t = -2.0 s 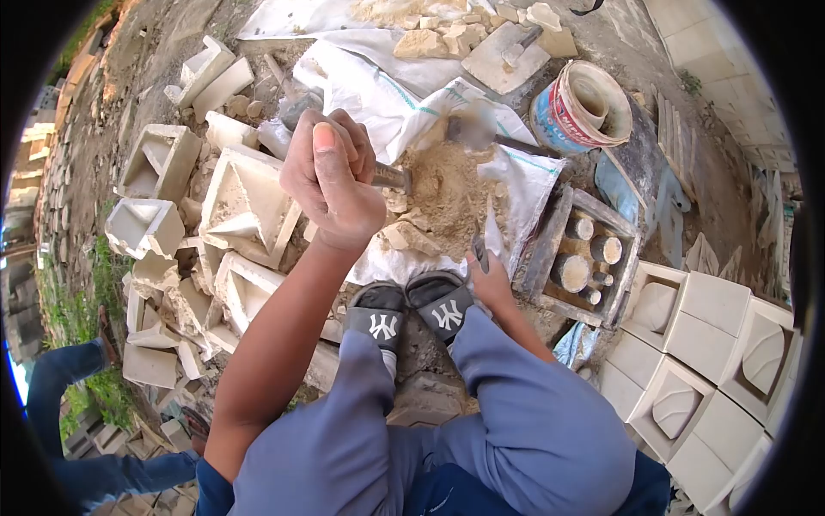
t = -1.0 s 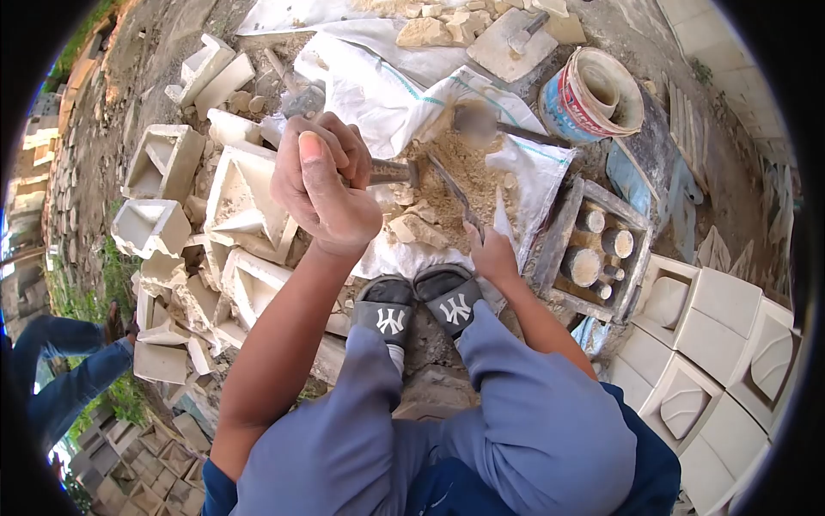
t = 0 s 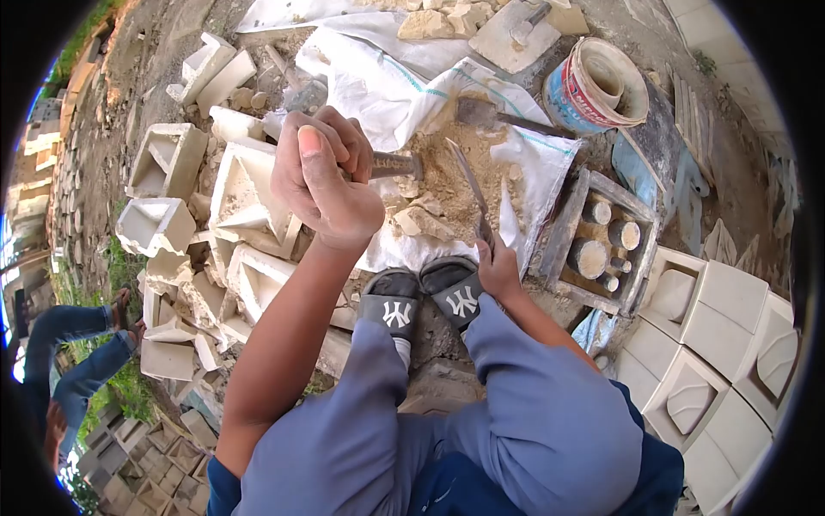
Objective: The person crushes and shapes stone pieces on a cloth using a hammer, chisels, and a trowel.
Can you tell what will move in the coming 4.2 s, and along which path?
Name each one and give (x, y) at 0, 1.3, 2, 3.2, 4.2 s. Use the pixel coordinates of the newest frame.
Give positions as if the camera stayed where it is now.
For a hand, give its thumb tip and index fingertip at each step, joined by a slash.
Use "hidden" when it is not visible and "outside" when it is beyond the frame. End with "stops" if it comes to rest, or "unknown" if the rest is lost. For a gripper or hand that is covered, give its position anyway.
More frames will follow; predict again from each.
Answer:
long flat metal chisel bar: (387, 164) (402, 160) (404, 165) (407, 164) (415, 167)
metal trowel: (476, 193) (483, 218) (497, 221) (487, 236) (484, 238)
left hand: (301, 126)/(337, 157) (314, 121)/(345, 155) (311, 126)/(342, 158) (317, 123)/(345, 157) (330, 122)/(355, 158)
right hand: (476, 239)/(479, 243) (490, 262)/(496, 267) (500, 266)/(502, 273) (500, 278)/(504, 283) (494, 284)/(492, 288)

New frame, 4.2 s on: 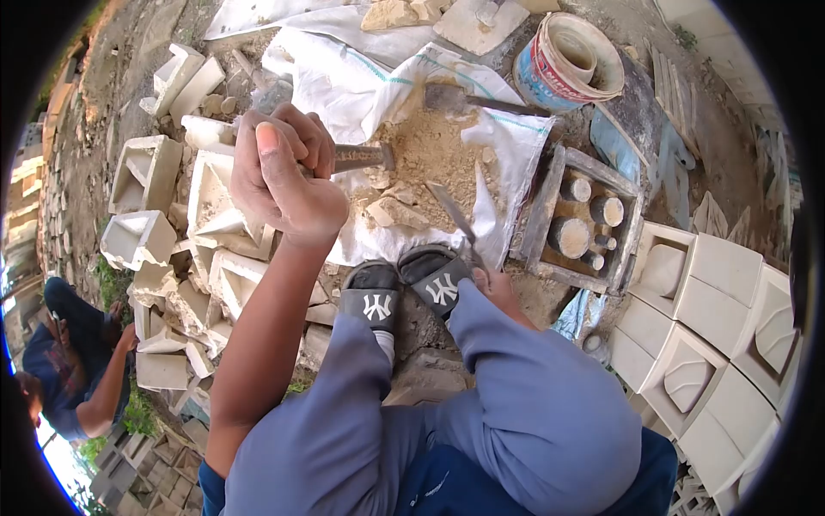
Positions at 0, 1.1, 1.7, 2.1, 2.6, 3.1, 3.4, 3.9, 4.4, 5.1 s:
metal trowel: (460, 223) (456, 206) (444, 197) (438, 189) (439, 186) (438, 187) (438, 189) (437, 191) (454, 161) (426, 177)
right hand: (473, 269)/(473, 273) (466, 254)/(468, 261) (456, 237)/(462, 248) (456, 237)/(464, 246) (451, 231)/(460, 240) (453, 232)/(461, 245) (455, 233)/(461, 245) (456, 237)/(461, 251) (458, 218)/(458, 253) (446, 213)/(449, 246)

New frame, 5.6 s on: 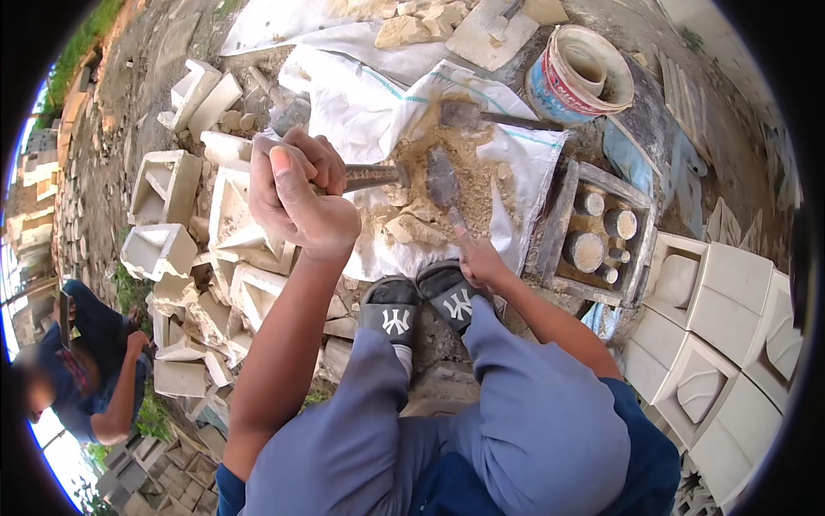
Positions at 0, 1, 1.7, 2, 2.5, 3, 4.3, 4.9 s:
long flat metal chisel bar: (362, 177) (292, 215) (360, 184) (338, 188) (391, 186) (401, 193) (352, 162) (316, 185)
metal trowel: (446, 191) (466, 200) (465, 200) (482, 198) (462, 204) (464, 211) (447, 186) (434, 189)
left hand: (270, 146)/(303, 176) (137, 231)/(198, 251) (217, 152)/(265, 189) (185, 184)/(261, 215) (276, 181)/(333, 214) (284, 200)/(346, 225) (216, 125)/(291, 154) (325, 130)/(338, 173)
right hand: (465, 223)/(468, 257) (477, 239)/(474, 252) (476, 241)/(472, 251) (477, 248)/(482, 248) (472, 244)/(481, 250) (469, 245)/(480, 252) (454, 226)/(460, 235) (445, 228)/(455, 242)

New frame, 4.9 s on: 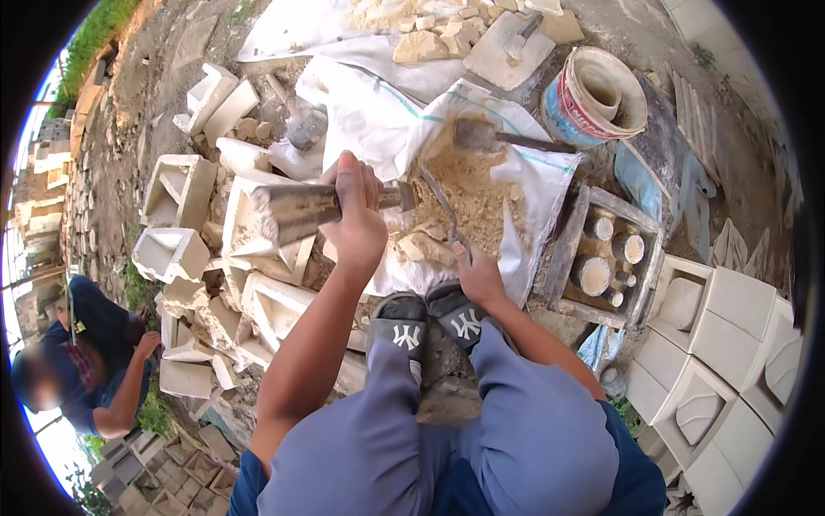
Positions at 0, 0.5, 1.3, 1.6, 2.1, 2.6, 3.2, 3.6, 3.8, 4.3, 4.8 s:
long flat metal chisel bar: (333, 204) (357, 224) (318, 137) (345, 131) stops
metal trowel: (447, 209) (457, 220) (498, 219) (513, 203) (520, 206) (525, 211) (496, 210) (482, 215) (471, 208) (464, 206) (472, 208)
wooden-handled hammer: (503, 137) (503, 137) (503, 137) (503, 137) (518, 135) (504, 140) (410, 148) (399, 198) (416, 199) stops
left hand: (346, 157)/(357, 199) (382, 173)/(393, 207) (228, 120)/(270, 140) (281, 134)/(298, 132) (506, 132)/(514, 126) (513, 142)/(516, 134) (415, 141)/(412, 134) (366, 172)/(378, 212) (404, 174)/(405, 209) (419, 181)/(414, 211) (429, 178)/(422, 204)
right hand: (457, 248)/(466, 261) (469, 257)/(478, 265) (500, 263)/(492, 285) (517, 245)/(499, 266) (524, 247)/(501, 263) (534, 251)/(509, 267) (501, 255)/(490, 273) (479, 254)/(480, 265) stops

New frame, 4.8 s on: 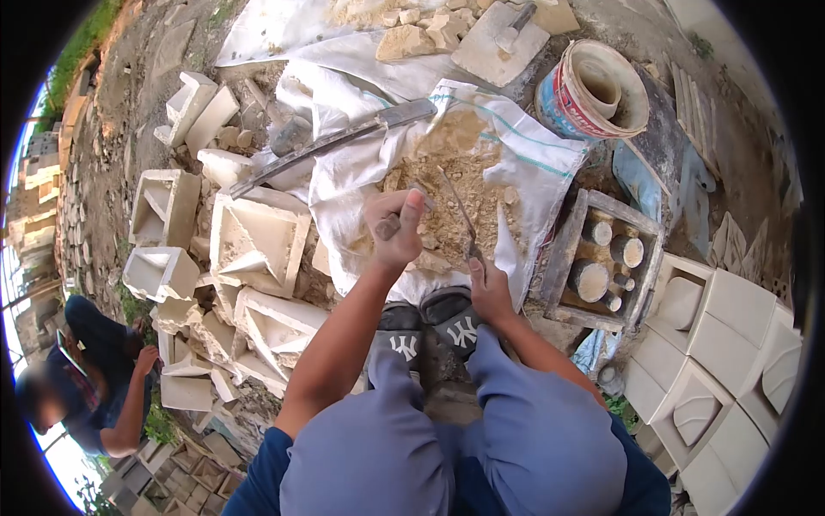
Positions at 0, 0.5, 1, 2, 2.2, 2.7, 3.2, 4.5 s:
metal trowel: (464, 214) (456, 205) (451, 222) (463, 221) (466, 225) (461, 222) (454, 224) (471, 233)
wooden-handled hammer: (406, 213) (400, 201) (390, 216) (413, 224) (414, 217) (411, 229) (403, 232) (412, 243)
left hand: (416, 195)/(409, 221) (412, 183)/(411, 210) (398, 198)/(398, 228) (427, 212)/(412, 235) (433, 207)/(415, 229) (422, 221)/(410, 244) (412, 221)/(398, 248) (427, 239)/(413, 259)
right hand: (470, 258)/(472, 275) (465, 246)/(465, 265) (465, 258)/(471, 277) (476, 269)/(480, 285) (480, 269)/(484, 289) (475, 265)/(479, 283) (469, 272)/(477, 295) (482, 278)/(482, 302)

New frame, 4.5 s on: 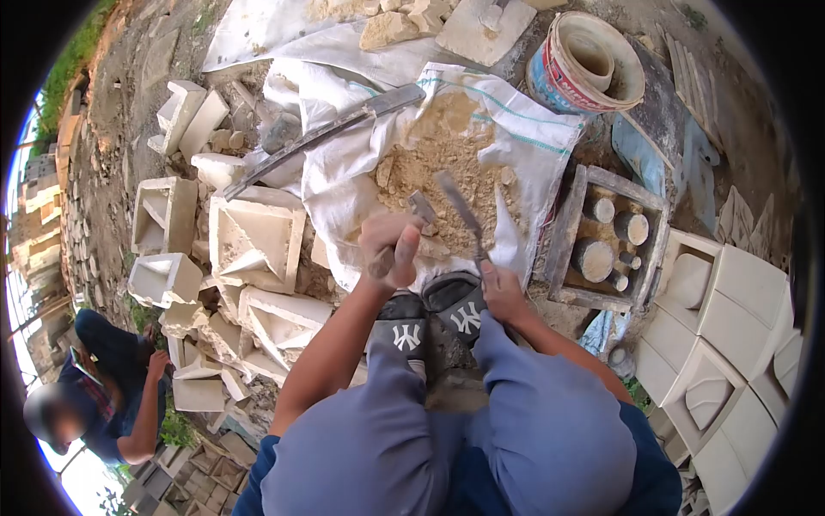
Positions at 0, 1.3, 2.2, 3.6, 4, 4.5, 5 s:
metal trowel: (468, 217) (479, 228) (503, 241) (484, 248) (477, 231) (439, 223) (430, 230)
wooden-handled hammer: (405, 231) (430, 229) (461, 234) (452, 275) (436, 249) (382, 239) (372, 250)
left hand: (416, 226)/(405, 247) (452, 231)/(431, 250) (487, 255)/(460, 267) (477, 305)/(449, 308) (457, 259)/(434, 274) (384, 237)/(381, 258) (374, 264)/(370, 279)
right hand: (482, 262)/(484, 287) (493, 264)/(497, 278) (507, 280)/(505, 290) (499, 285)/(499, 297) (489, 268)/(494, 285) (462, 259)/(474, 277) (464, 265)/(471, 283)

